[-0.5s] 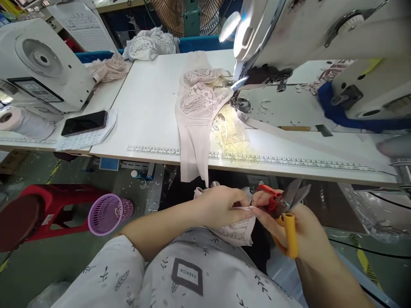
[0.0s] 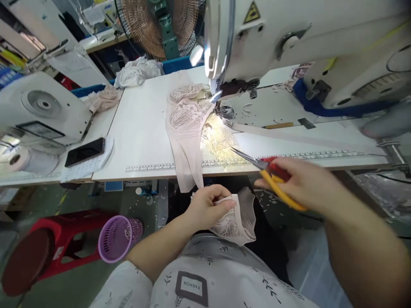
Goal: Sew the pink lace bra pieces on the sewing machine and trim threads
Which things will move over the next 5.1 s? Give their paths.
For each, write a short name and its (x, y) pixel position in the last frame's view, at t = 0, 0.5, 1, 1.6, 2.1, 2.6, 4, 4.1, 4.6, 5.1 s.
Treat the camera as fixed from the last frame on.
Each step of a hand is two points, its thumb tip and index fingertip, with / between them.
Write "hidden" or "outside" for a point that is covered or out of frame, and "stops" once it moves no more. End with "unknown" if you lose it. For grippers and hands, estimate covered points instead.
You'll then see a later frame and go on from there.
red and yellow handled scissors: (271, 174) (277, 140) stops
pink lace bra: (232, 221) (223, 211) (219, 214) (218, 218) (220, 236) (225, 236) (222, 221) (222, 221) (220, 226) (241, 232)
left hand: (238, 204)/(228, 206) (217, 188)/(208, 189) (206, 186)/(197, 186) (206, 186)/(202, 190) (207, 229)/(200, 239) (204, 245)/(192, 260) (202, 213)/(196, 216) (200, 211)/(196, 213) (195, 204)/(195, 205) (240, 220)/(235, 221)
right hand: (251, 180)/(274, 180) (232, 215)/(230, 199) (234, 215)/(233, 216) (235, 217)/(234, 212) (246, 242)/(245, 252) (258, 268)/(270, 280) (250, 235)/(240, 230) (250, 235)/(240, 231) (244, 229)/(235, 223) (248, 217)/(245, 216)

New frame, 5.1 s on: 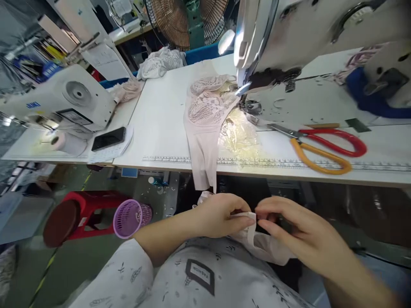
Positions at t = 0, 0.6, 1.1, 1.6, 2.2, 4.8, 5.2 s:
red and yellow handled scissors: (311, 144) (311, 144) (314, 153) (278, 234) (276, 238) (278, 247) (312, 235)
pink lace bra: (254, 235) (256, 233) (241, 223) (236, 222) (232, 223) (196, 222) (197, 222)
left hand: (255, 222)/(248, 222) (261, 215)/(254, 217) (251, 204)/(241, 207) (250, 206)/(241, 208) (246, 209)/(237, 208) (164, 211)/(167, 207) (148, 208)/(148, 206)
right hand: (265, 221)/(260, 219) (274, 197)/(277, 206) (336, 167)/(338, 156) (287, 255)/(273, 249) (268, 255)/(280, 252) (258, 242)/(264, 245) (283, 227)/(289, 230)

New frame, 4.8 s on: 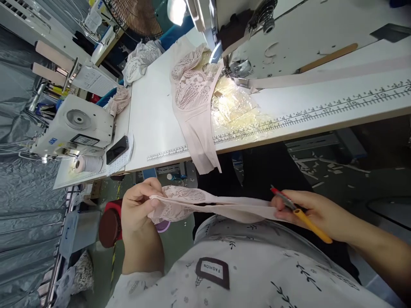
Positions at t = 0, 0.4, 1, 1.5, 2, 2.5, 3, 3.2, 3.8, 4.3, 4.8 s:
red and yellow handled scissors: (298, 213) (333, 192) hidden hidden (272, 187) (283, 173) (281, 191) (281, 197) (281, 196) (292, 191) (283, 198)
pink lace bra: (199, 205) (198, 206) (196, 220) (199, 196) (241, 189) (242, 183) (248, 184) (244, 185) (243, 185) (242, 186) (236, 186)
left hand: (159, 202)/(160, 198) (150, 202)/(150, 201) (145, 212)/(143, 214) (167, 184)/(164, 185) (248, 186)/(244, 190) (243, 178)/(240, 186) (249, 172)/(244, 180) (247, 171)/(240, 178) (245, 169)/(239, 177) (242, 172)/(240, 178) (236, 171)/(236, 175)
right hand: (273, 212)/(283, 213) (295, 191)/(306, 192) unknown

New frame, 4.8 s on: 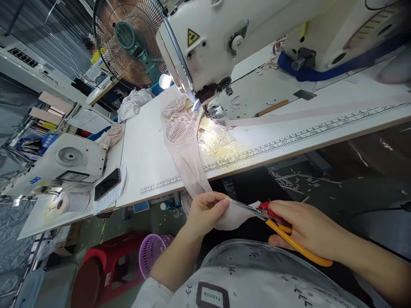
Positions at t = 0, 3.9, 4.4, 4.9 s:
red and yellow handled scissors: (277, 224) (239, 207) (210, 258) (230, 201)
pink lace bra: (232, 216) hidden (266, 221) (266, 221)
pink lace bra: (182, 134) (196, 218) (191, 212) (206, 244)
left hand: (230, 201)/(231, 204) (184, 222)/(202, 203) (201, 265)/(200, 235) (175, 250)/(176, 260)
right hand: (261, 237)/(281, 227) (220, 205)/(225, 202) (220, 250)/(219, 258) (225, 201)/(229, 204)

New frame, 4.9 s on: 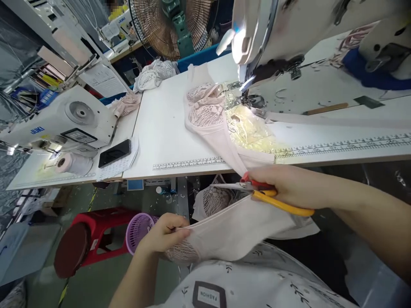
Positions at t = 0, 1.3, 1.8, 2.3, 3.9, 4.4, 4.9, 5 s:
red and yellow handled scissors: (263, 192) (246, 185) (243, 186) (293, 230) (276, 213) (277, 220) (277, 227) (263, 225)
pink lace bra: (225, 229) (239, 214) (240, 215) (238, 219) (250, 227) (241, 218) (227, 204) (229, 204)
left hand: (189, 229)/(185, 238) (237, 201)/(226, 202) (243, 199)/(241, 197) (238, 198)/(232, 202) (265, 220)/(256, 208) (219, 209)/(219, 210) (250, 223)/(242, 225) (251, 224)/(242, 225)
right hand: (257, 191)/(260, 195) (250, 186)/(260, 184) (248, 190)/(257, 185) (281, 241)/(293, 235) (255, 214)/(271, 219) unknown

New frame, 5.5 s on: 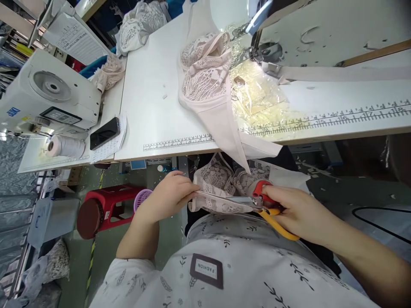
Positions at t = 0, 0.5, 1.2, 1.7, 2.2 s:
red and yellow handled scissors: (265, 206) (255, 198) (267, 197) (283, 192) (318, 208)
pink lace bra: (222, 190) (223, 205) (229, 204) (242, 206) (246, 206)
left hand: (197, 192)/(198, 194) (214, 199)/(209, 200) (239, 206)/(235, 198) (248, 188)/(241, 187) (249, 189)/(243, 191)
right hand: (268, 208)/(279, 209) (237, 201)/(253, 201) (240, 197)/(244, 193) (250, 192)/(257, 185) (312, 228)/(313, 214)

